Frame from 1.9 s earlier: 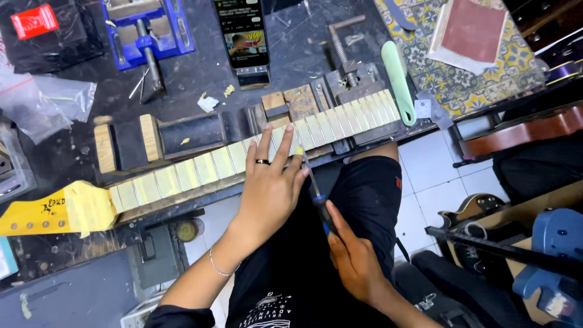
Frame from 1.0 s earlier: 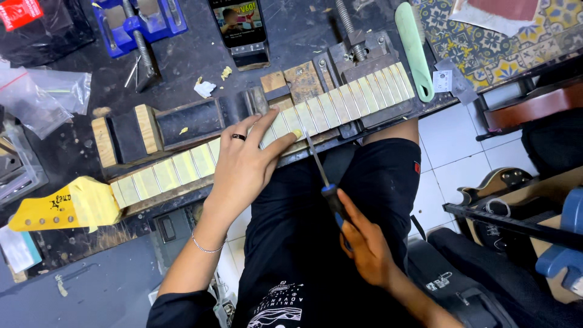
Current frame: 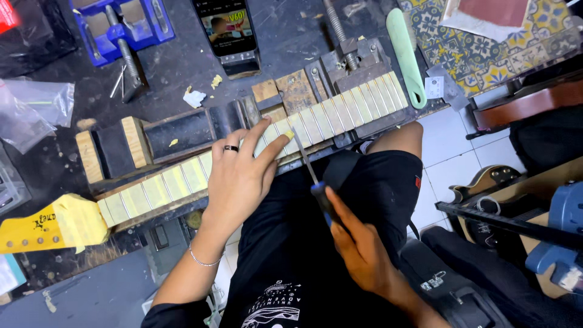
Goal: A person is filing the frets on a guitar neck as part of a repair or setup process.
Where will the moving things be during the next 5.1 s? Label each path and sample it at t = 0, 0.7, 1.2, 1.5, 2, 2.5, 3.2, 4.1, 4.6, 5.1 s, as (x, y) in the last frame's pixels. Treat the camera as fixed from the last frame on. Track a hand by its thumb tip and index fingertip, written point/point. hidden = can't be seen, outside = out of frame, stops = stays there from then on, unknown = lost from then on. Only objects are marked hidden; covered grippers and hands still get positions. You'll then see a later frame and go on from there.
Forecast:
metal file with black and blue handle: (319, 189) (283, 85) (266, 81) (266, 80) (268, 79) (269, 77) (271, 78) (271, 78) (272, 77) (276, 73)
left hand: (274, 158)/(285, 139) (275, 160)/(285, 134) (273, 160)/(279, 131) (272, 159)/(275, 130) (272, 160)/(273, 131) (271, 160)/(274, 131) (271, 161)/(273, 130) (270, 161)/(273, 132) (271, 163)/(274, 132) (282, 164)/(262, 122)
right hand: (338, 228)/(327, 190) (309, 128)/(296, 97) (299, 110)/(278, 85) (298, 110)/(277, 84) (299, 109)/(279, 83) (299, 107)/(280, 81) (299, 106)/(280, 80) (298, 107)/(281, 80) (300, 107)/(283, 81) (301, 104)/(285, 76)

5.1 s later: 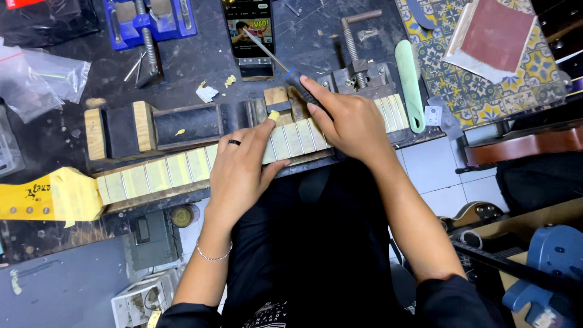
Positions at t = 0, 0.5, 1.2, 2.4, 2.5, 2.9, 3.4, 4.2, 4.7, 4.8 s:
metal file with black and blue handle: (293, 77) (297, 73) (303, 69) (335, 204) (335, 208) (327, 213) (319, 204) (312, 221) (308, 216) (304, 197)
left hand: (286, 164)/(273, 121) (284, 168)/(279, 124) (299, 163)/(297, 112) (295, 156)/(297, 142) (294, 156)/(299, 145) (283, 157)/(292, 150) (283, 160)/(294, 153) (263, 164)/(281, 160) stops
right hand: (312, 108)/(301, 82) (315, 104)/(306, 77) (318, 102)/(310, 75) (349, 241)/(349, 209) (347, 244)/(348, 213) (340, 250)/(339, 217) (327, 245)/(328, 211) (322, 263)/(324, 224) (314, 257)/(318, 221) (310, 237)/(312, 202)

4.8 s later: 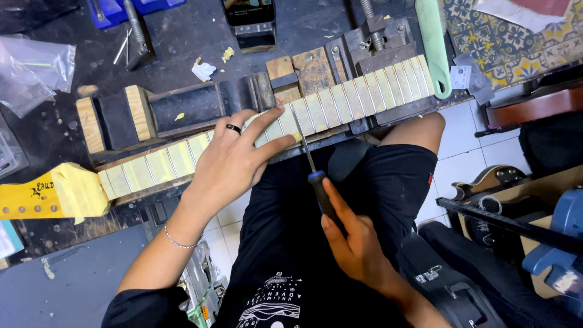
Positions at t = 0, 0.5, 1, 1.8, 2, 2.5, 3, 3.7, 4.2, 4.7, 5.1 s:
metal file with black and blue handle: (317, 178) (322, 191) (317, 178) (315, 173) (320, 184) (313, 164) (321, 188) (319, 178) (323, 189) (319, 183) (324, 179)
left hand: (267, 147)/(289, 138) (268, 147)/(288, 134) (274, 146)/(286, 131) (272, 144)/(286, 130) (274, 142)/(285, 130) (272, 142)/(284, 127) (274, 143)/(284, 126) (273, 141)/(283, 125) (271, 142)/(283, 125) (276, 141)/(285, 123) (276, 143)/(282, 120)
right hand: (325, 220)/(325, 183) (331, 236)/(333, 196) (325, 223)/(326, 185) (326, 217)/(325, 176) (329, 229)/(329, 190) (323, 207)/(323, 167) (332, 233)/(332, 191) (330, 223)/(327, 181) (334, 234)/(334, 191) (329, 228)/(328, 186) (338, 220)/(336, 179)

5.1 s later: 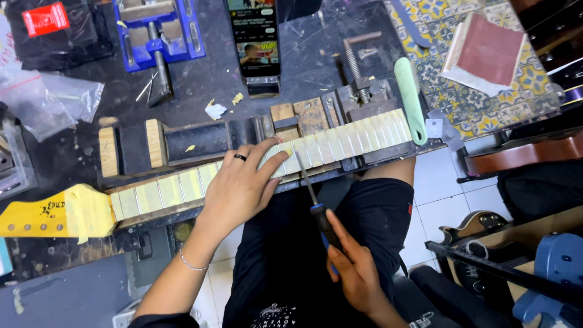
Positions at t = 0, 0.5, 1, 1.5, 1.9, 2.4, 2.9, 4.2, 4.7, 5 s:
metal file with black and blue handle: (318, 210) (327, 221) (319, 219) (319, 218) (315, 202) (312, 198) (316, 211) (311, 196) (310, 189) (309, 183)
left hand: (277, 175)/(284, 155) (275, 175)/(284, 167) (271, 174)/(291, 172) (271, 175)/(290, 172) (277, 175)/(289, 169) (278, 171)/(288, 162) (278, 172)/(285, 159) (280, 177)/(286, 154) (277, 175)/(288, 161) (277, 178)/(290, 163)
right hand: (331, 247)/(329, 210) (342, 260)/(339, 225) (333, 257)/(331, 222) (332, 256)/(330, 220) (328, 239)/(326, 205) (324, 236)/(322, 200) (326, 253)/(326, 215) (320, 236)/(320, 200) (326, 222)/(321, 189) (327, 217)/(319, 184)

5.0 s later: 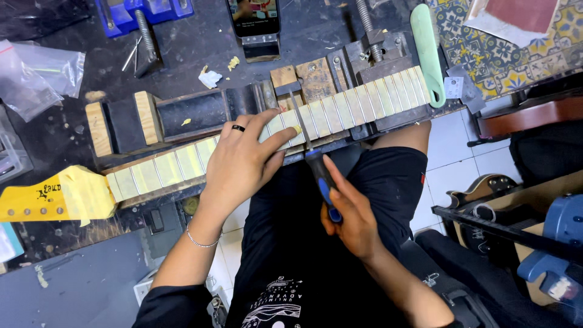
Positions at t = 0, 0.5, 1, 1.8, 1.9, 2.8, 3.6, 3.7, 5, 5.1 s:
metal file with black and blue handle: (313, 156) (314, 157) (318, 158) (316, 173) (318, 168) (319, 173) (313, 158) (317, 173) (313, 157) (325, 168)
right hand: (334, 191)/(325, 157) (333, 196)/(325, 161) (342, 194)/(329, 161) (328, 213)/(327, 175) (334, 204)/(331, 168) (331, 214)/(329, 176) (329, 216)/(328, 179) (330, 214)/(329, 177) (330, 192)/(321, 153) (341, 204)/(335, 168)

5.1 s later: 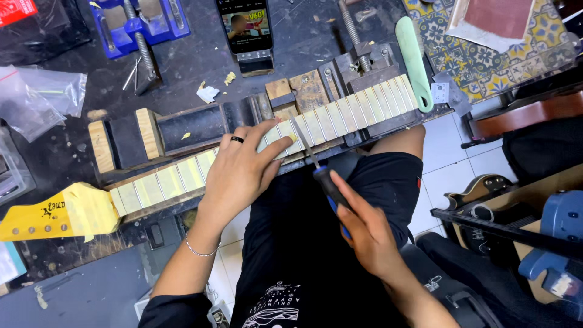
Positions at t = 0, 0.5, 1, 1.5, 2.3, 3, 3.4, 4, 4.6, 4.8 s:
metal file with black and blue handle: (322, 173) (322, 178) (323, 179) (329, 206) (326, 187) (321, 196) (329, 208) (330, 210) (323, 203) (323, 199)
left hand: (277, 157)/(288, 141) (281, 156)/(288, 146) (270, 159)/(291, 153) (265, 159)/(292, 155) (267, 160)/(292, 155) (268, 158)/(292, 155) (274, 161)/(293, 156) stops
right hand: (339, 207)/(332, 173) (343, 211)/(335, 177) (345, 210)/(336, 177) (348, 240)/(342, 206) (347, 219)/(338, 188) (335, 231)/(332, 198) (346, 244)/(342, 211) (347, 247)/(341, 212) (334, 240)/(332, 206) (340, 235)/(333, 203)

